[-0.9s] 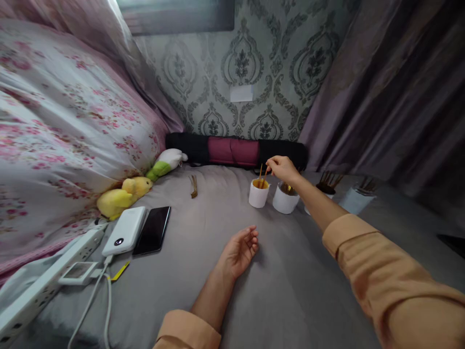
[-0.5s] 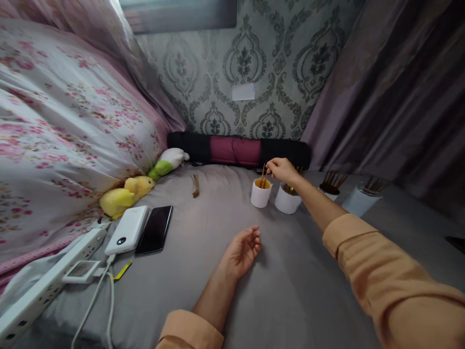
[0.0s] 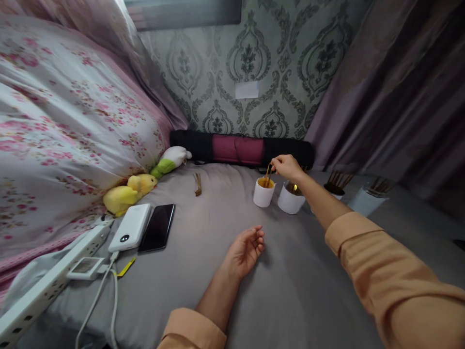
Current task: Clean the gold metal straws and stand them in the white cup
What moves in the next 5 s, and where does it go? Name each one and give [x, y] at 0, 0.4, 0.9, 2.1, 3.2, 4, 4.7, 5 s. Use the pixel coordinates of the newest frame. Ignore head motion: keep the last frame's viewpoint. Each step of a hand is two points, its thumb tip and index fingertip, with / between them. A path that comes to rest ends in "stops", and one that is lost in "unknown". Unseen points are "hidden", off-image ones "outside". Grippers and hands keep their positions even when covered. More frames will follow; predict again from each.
left hand: [257, 230]/[261, 227] [256, 230]/[260, 227] [256, 230]/[260, 227] [257, 230]/[260, 227] [257, 230]/[260, 227] [257, 229]/[259, 228] [258, 228]/[259, 227] [246, 219]/[248, 219]
right hand: [273, 161]/[269, 165] [272, 163]/[270, 167] [271, 167]/[267, 170] [274, 170]/[270, 171] [274, 182]/[271, 187] [260, 211]/[258, 219] stops

